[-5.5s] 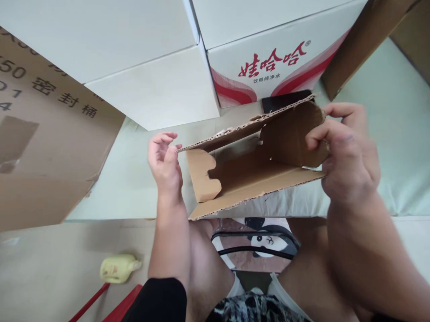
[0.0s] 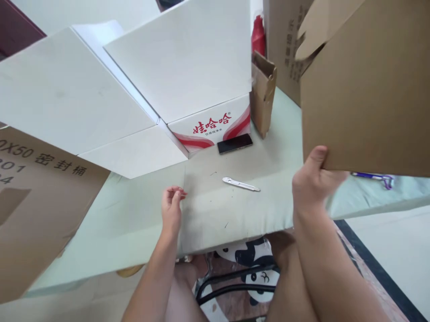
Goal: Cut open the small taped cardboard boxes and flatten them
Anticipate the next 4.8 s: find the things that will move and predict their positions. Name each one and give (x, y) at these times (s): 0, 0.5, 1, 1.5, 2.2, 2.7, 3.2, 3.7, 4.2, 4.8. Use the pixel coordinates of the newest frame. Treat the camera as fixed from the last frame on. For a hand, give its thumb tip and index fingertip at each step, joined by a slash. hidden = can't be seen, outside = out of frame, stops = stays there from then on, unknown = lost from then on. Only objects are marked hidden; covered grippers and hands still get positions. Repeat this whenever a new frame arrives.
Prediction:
small brown cardboard box: (366, 89) (299, 100) (294, 95) (273, 92) (287, 92) stops
left hand: (181, 190)/(179, 192) (316, 187)/(291, 195) (290, 138)/(282, 146) (285, 113)/(282, 123) (245, 145)/(246, 139) (245, 146)/(247, 138) (196, 184)/(197, 179) (142, 202)/(148, 193) (102, 220)/(110, 210) (106, 217)/(113, 207)
right hand: (322, 142)/(317, 133) (295, 150)/(286, 145) (281, 156)/(280, 145) (279, 156)/(277, 149) (268, 157)/(267, 152) (270, 157)/(268, 153) (247, 169)/(245, 167) (193, 206)/(197, 203) (111, 211)/(111, 207) (87, 161)/(99, 156)

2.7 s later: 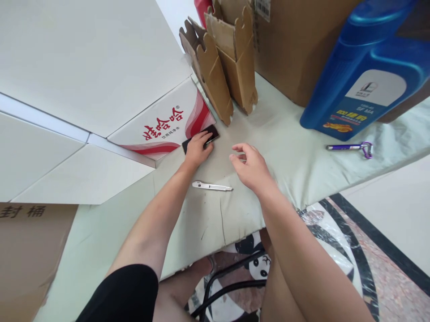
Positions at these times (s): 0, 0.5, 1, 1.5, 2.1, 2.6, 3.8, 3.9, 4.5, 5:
small brown cardboard box: hidden hidden (31, 204) (31, 204) (34, 197) outside (94, 253) (92, 255) (76, 266) (88, 258)
left hand: (211, 143)/(212, 134) (158, 204)/(162, 196) (97, 243)/(107, 228) (66, 268)/(73, 254) (74, 260)/(81, 247) (40, 295)/(53, 275) (62, 243)/(78, 222) (54, 246)/(74, 222) (63, 263)/(81, 248) (59, 261)/(95, 238)
right hand: (230, 156)/(230, 150) (209, 175)/(209, 170) (162, 227)/(170, 221) (72, 256)/(74, 251) (36, 203)/(52, 193) (45, 232)/(43, 232) (158, 219)/(163, 236) (160, 220)/(164, 238) (139, 230)/(123, 244) (142, 234)/(132, 238)

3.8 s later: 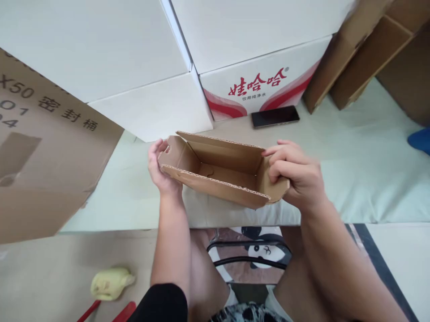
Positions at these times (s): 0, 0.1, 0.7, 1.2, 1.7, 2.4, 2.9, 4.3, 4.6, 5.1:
small brown cardboard box: (223, 172) (227, 172) (202, 177) (203, 174) (206, 176) (211, 180) (211, 183) (220, 188) (221, 188) (219, 193)
left hand: (152, 154)/(160, 142) (151, 153)/(160, 140) (164, 172)/(172, 166) (162, 168)/(182, 162) (182, 166)/(170, 146) (188, 163)/(188, 159) (187, 163)/(191, 153) (192, 163)/(192, 158) stops
right hand: (273, 167)/(276, 185) (274, 169)/(275, 186) (250, 170)/(233, 176) (236, 176)/(224, 175) (236, 182)/(228, 168) (228, 213)/(222, 181) (230, 205)/(226, 190) (239, 204)/(235, 194) (235, 207)/(231, 190) (237, 213)/(227, 201)

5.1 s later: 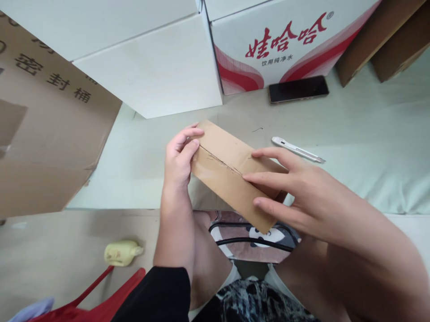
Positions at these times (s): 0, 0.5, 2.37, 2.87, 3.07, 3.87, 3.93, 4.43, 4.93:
small brown cardboard box: (236, 172) (235, 169) (230, 152) (239, 154) stops
white utility knife: (298, 149) (298, 149) (298, 149) (298, 149) (298, 149) (291, 146) (292, 147) (369, 91) (301, 147)
right hand: (256, 196)/(242, 182) (246, 203)/(242, 173) (248, 153)/(238, 151) (257, 153)/(250, 134) (249, 165)/(235, 149) (284, 148)/(286, 135) (283, 148)/(284, 138) (339, 105)/(377, 80) (315, 125)/(271, 132)

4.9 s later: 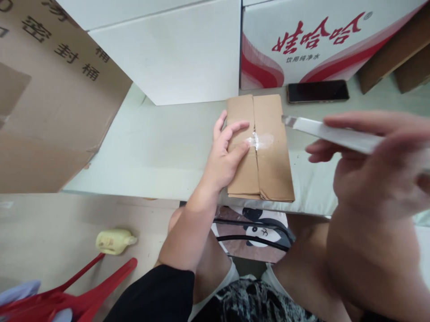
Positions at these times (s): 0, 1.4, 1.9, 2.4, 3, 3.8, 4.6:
white utility knife: (353, 140) (319, 162) (308, 166) (305, 169) (308, 172) (304, 173) (306, 185)
right hand: (388, 113)/(321, 121) (271, 146)/(272, 144) (267, 151)/(265, 148) (266, 152)/(264, 150) (268, 152)/(266, 150) (267, 153)/(264, 152) (274, 166)/(265, 164)

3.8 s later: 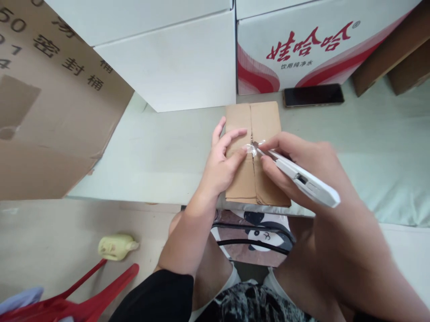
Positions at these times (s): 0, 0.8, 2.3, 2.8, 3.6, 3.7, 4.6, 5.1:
white utility knife: (299, 176) (303, 189) (304, 177) (279, 188) (320, 199) (341, 204) (294, 182) (285, 186)
right hand: (263, 158)/(260, 156) (269, 170)/(261, 168) (270, 158)/(263, 155) (265, 166)/(261, 167) (276, 175)/(268, 176) (281, 167)/(275, 168) (263, 162)/(261, 159) (261, 165)/(259, 162)

